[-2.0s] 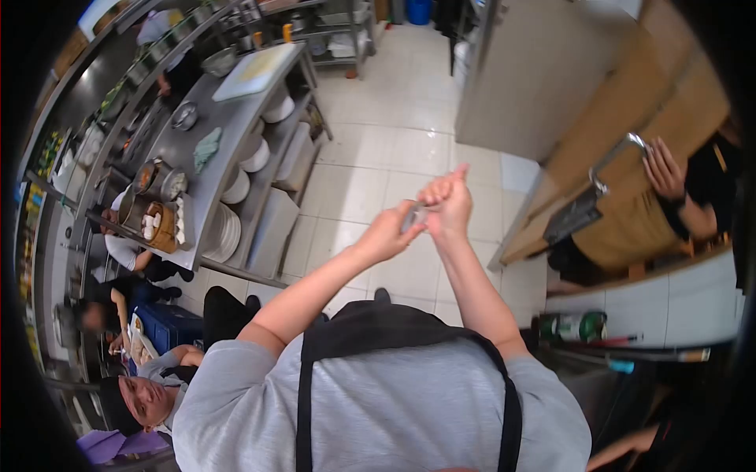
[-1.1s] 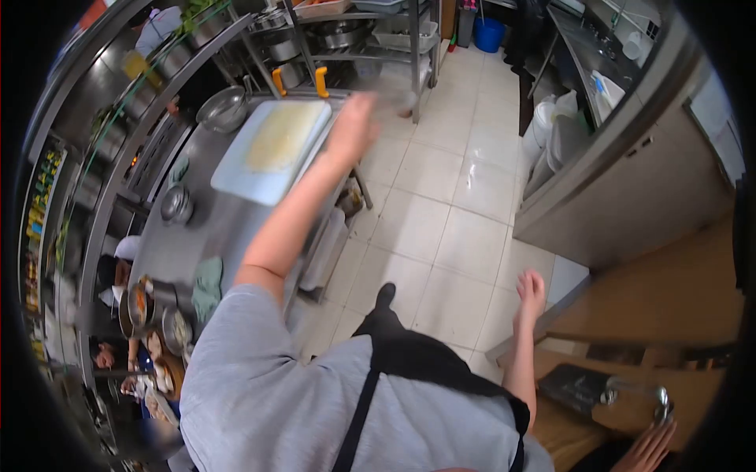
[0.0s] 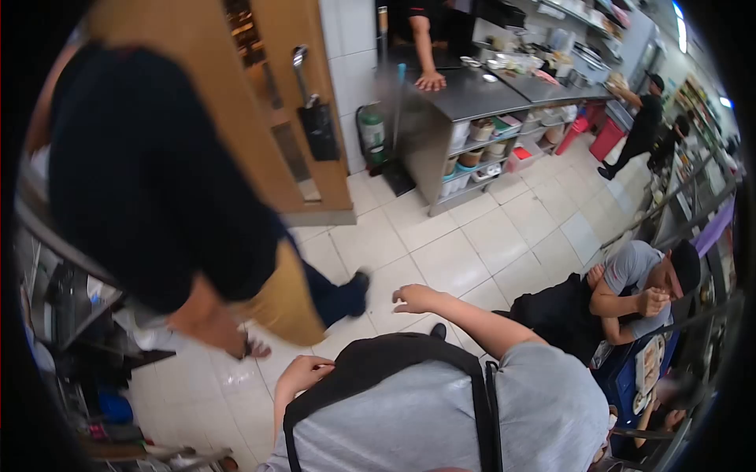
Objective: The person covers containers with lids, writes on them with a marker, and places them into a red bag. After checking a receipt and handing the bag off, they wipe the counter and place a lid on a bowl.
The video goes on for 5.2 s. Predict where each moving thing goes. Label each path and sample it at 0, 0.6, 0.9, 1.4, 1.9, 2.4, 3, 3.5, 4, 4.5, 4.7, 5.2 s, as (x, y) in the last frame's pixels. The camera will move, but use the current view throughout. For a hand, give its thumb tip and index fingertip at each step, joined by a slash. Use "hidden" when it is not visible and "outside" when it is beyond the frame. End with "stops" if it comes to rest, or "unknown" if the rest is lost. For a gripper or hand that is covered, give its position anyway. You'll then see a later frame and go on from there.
small white sauce dish: (489, 78) (489, 78) (489, 78) (489, 78) (489, 78) (491, 80) (532, 53) (530, 54) (529, 52) (485, 73) (474, 79) (484, 65)
left hand: (330, 367)/(331, 362) (448, 182)/(445, 183) (484, 119)/(484, 118) (537, 86)/(534, 85) (478, 70)/(469, 76) (482, 83)/(481, 82) (526, 56)/(524, 56) (526, 55)/(522, 55) (525, 53)/(522, 53) (478, 80)/(474, 80) (465, 83)/(462, 84) (479, 73)/(473, 72)
right hand: (396, 309)/(397, 299) (527, 209)/(527, 206) (548, 194)/(550, 193) (580, 192)/(582, 195) (572, 89)/(573, 89) (546, 58)/(545, 57) (524, 62)/(521, 62) (528, 53)/(525, 51) (538, 58)/(537, 59) (584, 78)/(583, 79) (601, 111)/(602, 111) (552, 67)/(551, 66)

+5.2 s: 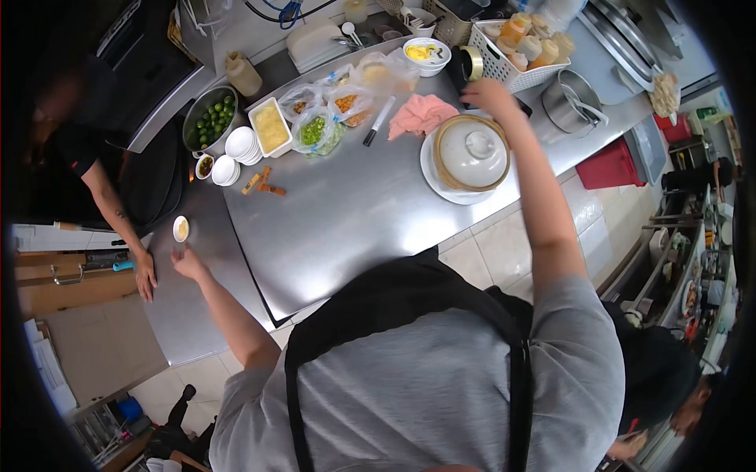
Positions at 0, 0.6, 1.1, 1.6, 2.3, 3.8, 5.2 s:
pink cloth: (421, 116) (429, 125) (532, 123) (476, 143) (453, 174) (502, 186) (426, 217)
lidded clay pot on a white plate: (471, 153) (478, 157) (465, 158) (431, 159) (431, 160) (370, 199) (284, 249)
left hand: (185, 243)/(174, 248) (490, 155)/(493, 125) (483, 157)/(482, 134) (459, 150)/(441, 123) (450, 151)/(444, 125) (382, 200)/(378, 175) (241, 273)/(239, 268)
right hand: (463, 99)/(468, 90) (454, 118)/(447, 111) (547, 109)/(544, 104) (486, 166)/(477, 155) (479, 183)/(471, 170) (501, 192)/(497, 174) (445, 163)/(445, 149)

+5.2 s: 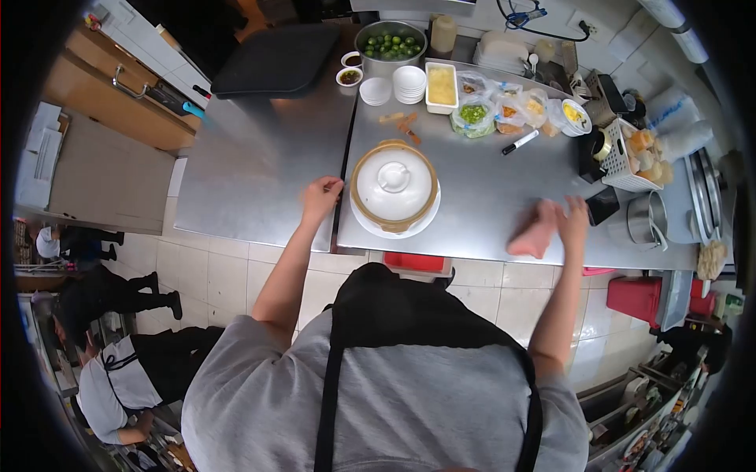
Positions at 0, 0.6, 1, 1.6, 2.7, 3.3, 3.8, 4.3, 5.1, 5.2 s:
pink cloth: (535, 231) (535, 219) (535, 219) (535, 219) (441, 200) (566, 235) (483, 241) (601, 294) (518, 198) (488, 223)
lidded clay pot on a white plate: (395, 186) (395, 187) (395, 187) (359, 190) (259, 135) stops
light wooden clothespin: (391, 118) (429, 148) (454, 170) (271, 105) (271, 105) (271, 105) hidden hidden hidden hidden
pair of brown wooden clothespins: (410, 129) (410, 129) (410, 129) (410, 129) (410, 129) (398, 137) (398, 114) (431, 123) (425, 128) (425, 128)
left hand: (339, 181)/(338, 176) (357, 190)/(355, 183) (352, 163)/(358, 169) (319, 174)/(324, 172) (399, 153)/(406, 134) (405, 141)/(407, 128) (409, 120)/(406, 109) (451, 127)/(447, 115) (517, 141)/(512, 134) (512, 141)/(507, 134)
right hand: (560, 203)/(565, 193) (388, 118)/(377, 108) (462, 158)/(461, 157) (405, 193)/(401, 191) (439, 219)/(441, 209) (555, 231)/(569, 220) (470, 241)/(470, 235) (599, 289)/(601, 283) (504, 187)/(493, 179) (467, 220)/(454, 206)

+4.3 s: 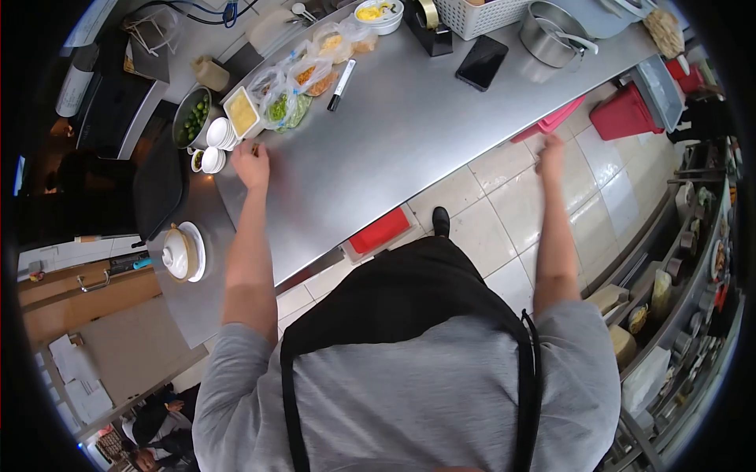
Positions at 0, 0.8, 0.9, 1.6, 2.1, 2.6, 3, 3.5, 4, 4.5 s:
pink cloth: (549, 153) (338, 152) (331, 197) (482, 101) (526, 113) (601, 124) (483, 81) (483, 62) (454, 127) (538, 66)
white marker with black cap: (341, 85) (310, 93) (304, 96) (333, 101) stops
black smartphone: (482, 63) (482, 63) (482, 63) (482, 63) (482, 63) (485, 61) (473, 73) (459, 82) (393, 85) (377, 79)
left hand: (263, 141)/(252, 136) (311, 101)/(303, 99) (306, 105)/(299, 103) (329, 115)/(322, 112) (423, 75)/(407, 57) (485, 86)/(473, 46) (459, 99)/(433, 57) (457, 100)/(433, 53) (401, 111)/(363, 78) (392, 103)/(358, 80)
right hand: (547, 148)/(546, 138) (326, 151)/(309, 155) (308, 212)/(292, 210) (466, 102)/(460, 83) (516, 107)/(520, 99) (589, 109)/(590, 106) (452, 97)/(443, 85) (484, 77)/(467, 65) (456, 124)/(439, 110) (516, 62)/(520, 54)

